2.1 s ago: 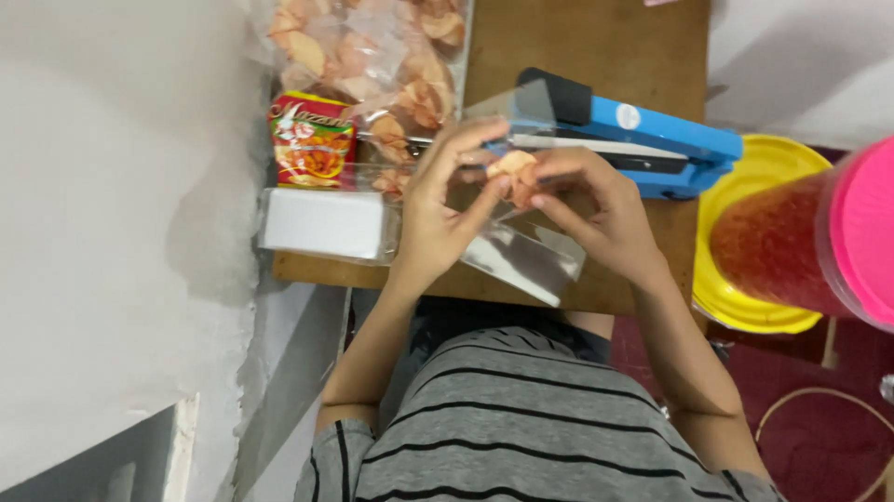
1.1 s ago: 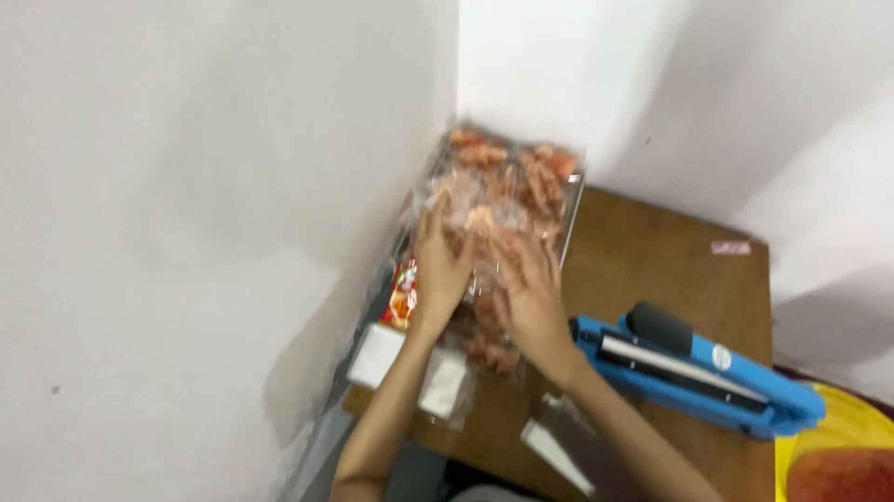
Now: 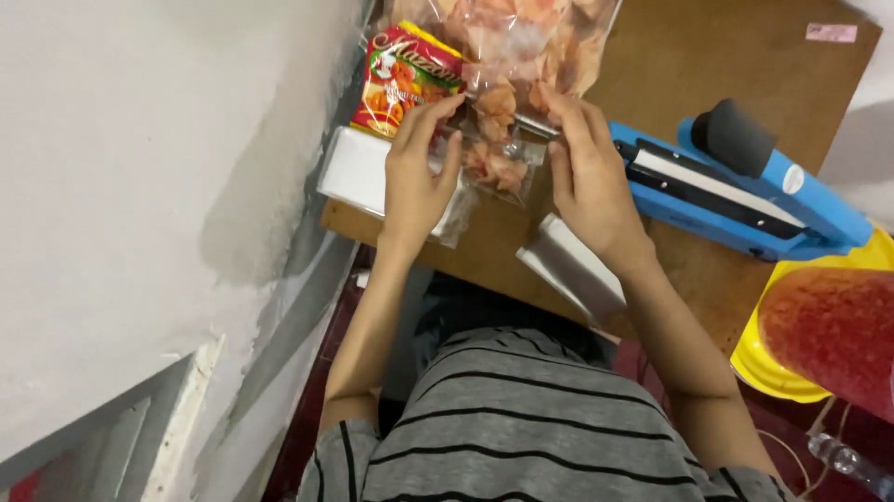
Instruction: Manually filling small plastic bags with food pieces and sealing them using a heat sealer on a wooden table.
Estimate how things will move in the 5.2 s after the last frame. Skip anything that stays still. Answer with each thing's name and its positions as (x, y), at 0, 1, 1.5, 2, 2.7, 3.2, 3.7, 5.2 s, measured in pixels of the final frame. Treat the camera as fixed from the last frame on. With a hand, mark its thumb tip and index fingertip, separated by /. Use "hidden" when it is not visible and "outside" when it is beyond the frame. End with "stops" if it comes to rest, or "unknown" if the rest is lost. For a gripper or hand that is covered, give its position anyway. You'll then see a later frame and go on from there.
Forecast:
small clear bag of orange chips: (496, 167) (542, 210) (569, 235) (640, 260) (668, 269) (671, 258) (690, 239) (696, 218)
left hand: (453, 132)/(461, 100) (521, 217)/(538, 193) (577, 250)/(538, 136) (664, 233)/(682, 218) (688, 239)/(717, 225) (694, 255)/(705, 194) (685, 221)/(685, 211) (736, 83)/(719, 93)
right hand: (559, 143)/(544, 88) (513, 193)/(492, 171) (578, 226)/(579, 217) (684, 246)/(683, 242) (709, 243)/(714, 241) (661, 280)/(689, 222) (682, 258)/(711, 207) (692, 247)/(697, 231)

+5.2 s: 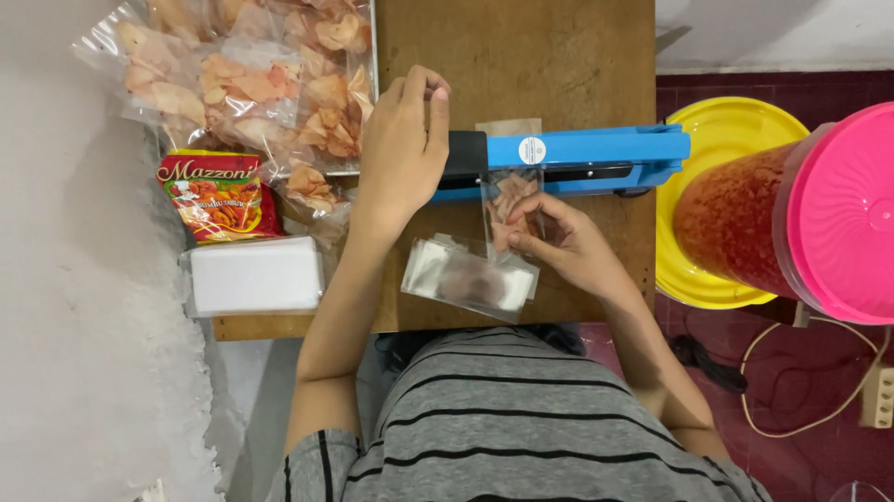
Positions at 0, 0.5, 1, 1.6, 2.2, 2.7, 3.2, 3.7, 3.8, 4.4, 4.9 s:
small clear bag of orange chips: (511, 206) (511, 204) (511, 196) (509, 195) (508, 199) (512, 205) (475, 248) (464, 293) (471, 296) (509, 283) (532, 298)
clear plastic offcut: hidden hidden hidden hidden hidden hidden hidden (454, 254) (466, 249) (471, 277) (497, 268)
left hand: (438, 92)/(442, 100) (433, 98)/(440, 101) (435, 102)/(460, 97) (435, 100)/(455, 96) (431, 101)/(454, 93) (406, 84)/(429, 20) (327, 184)/(349, 164) (424, 255)/(426, 207) (429, 259)/(422, 207) (429, 280)/(421, 266) (427, 258)/(462, 295)
right hand: (511, 239)/(509, 222) (509, 236)/(507, 220) (496, 234)/(497, 214) (495, 230)/(492, 212) (494, 233)/(491, 219) (511, 233)/(509, 220) (469, 289)/(469, 282) (474, 324)/(462, 328) (483, 325)/(474, 328) (512, 319)/(506, 317) (542, 335)/(529, 336)

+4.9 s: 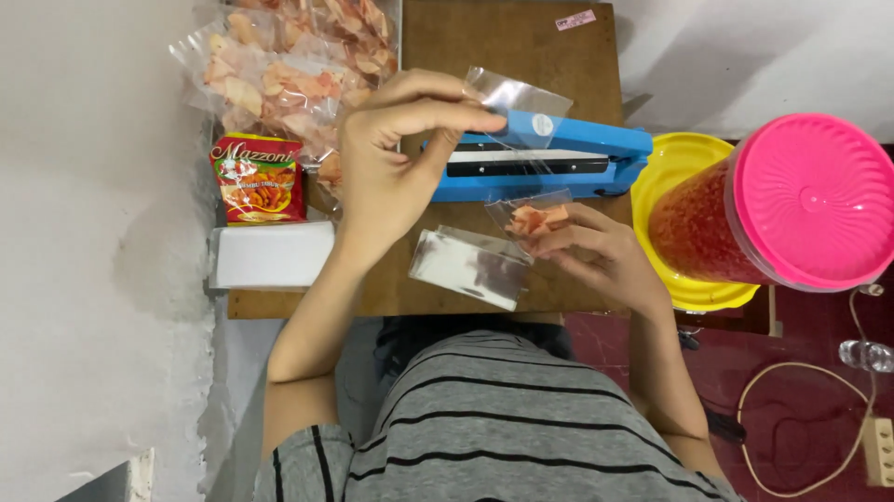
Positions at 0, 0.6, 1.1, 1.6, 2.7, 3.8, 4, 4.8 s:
small clear bag of orange chips: (535, 220) (539, 206) (520, 179) (357, 188) (312, 117) (260, 11) hidden hidden
small clear bag of orange chips: (330, 173) (330, 173) (330, 173) (330, 173) (306, 160) (205, 40) hidden hidden
clear plastic offcut: (518, 106) (418, 76) (460, 127) (283, 206) hidden hidden hidden hidden
left hand: (467, 110)/(494, 122) (346, 72)/(372, 67) (436, 166)/(436, 140) (287, 229)/(261, 201) (270, 134)/(263, 130) (180, 30)/outside (173, 29)/outside (390, 195)/(394, 97)
right hand: (544, 254)/(533, 254) (546, 236)/(538, 239) (501, 212)/(505, 198) (369, 214)/(357, 200) (328, 143)/(335, 120) (216, 8)/outside (210, 1)/outside (337, 104)/(254, 100)

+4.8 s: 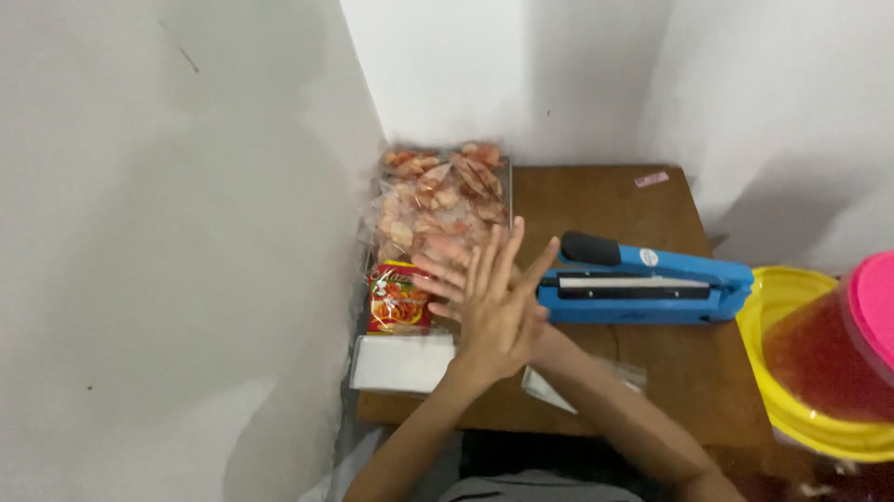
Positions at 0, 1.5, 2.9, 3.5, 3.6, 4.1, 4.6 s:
loose stack of empty clear bags: (576, 385) (588, 385) (598, 385) (599, 384) (599, 386) (591, 386) (599, 395)
left hand: (553, 306)/(554, 242) (589, 391)/(595, 358) (589, 361)/(593, 345) (591, 398)/(583, 341) (591, 398)/(584, 346) (564, 399)/(571, 341) (564, 405)/(571, 366)
right hand: (495, 246)/(436, 243) (615, 365)/(599, 352) (614, 354)/(603, 353) (619, 369)/(610, 334) (613, 385)/(610, 340) (604, 389)/(608, 347) (603, 387)/(603, 347)

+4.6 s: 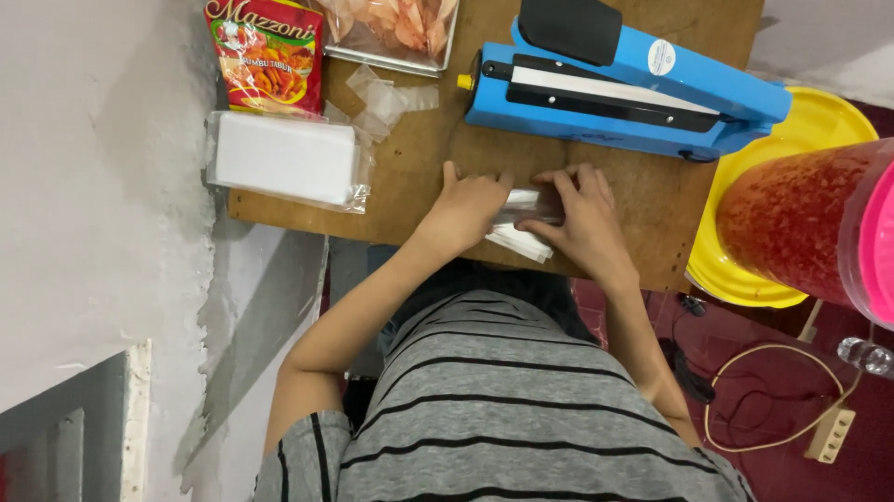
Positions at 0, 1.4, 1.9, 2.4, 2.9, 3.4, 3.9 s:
loose stack of empty clear bags: (521, 223) (283, 161) (296, 160) stops
red Mazzoni seasoning packet: (268, 56) (268, 56) (268, 56) (260, 40) (245, 22) (242, 65) (196, 97)
left hand: (478, 230)/(499, 187) (250, 163)/(158, 122) (260, 138)/(259, 124) (185, 94)/(182, 76) (186, 142)/(186, 128) (187, 193)/(168, 185) (222, 184)/(219, 170)
right hand: (522, 227)/(539, 179) (277, 174)/(262, 116) (281, 168)/(250, 96) (249, 120)/(217, 48) (245, 83)/(205, 30) (220, 79)/(209, 46) (153, 106)/(142, 87)

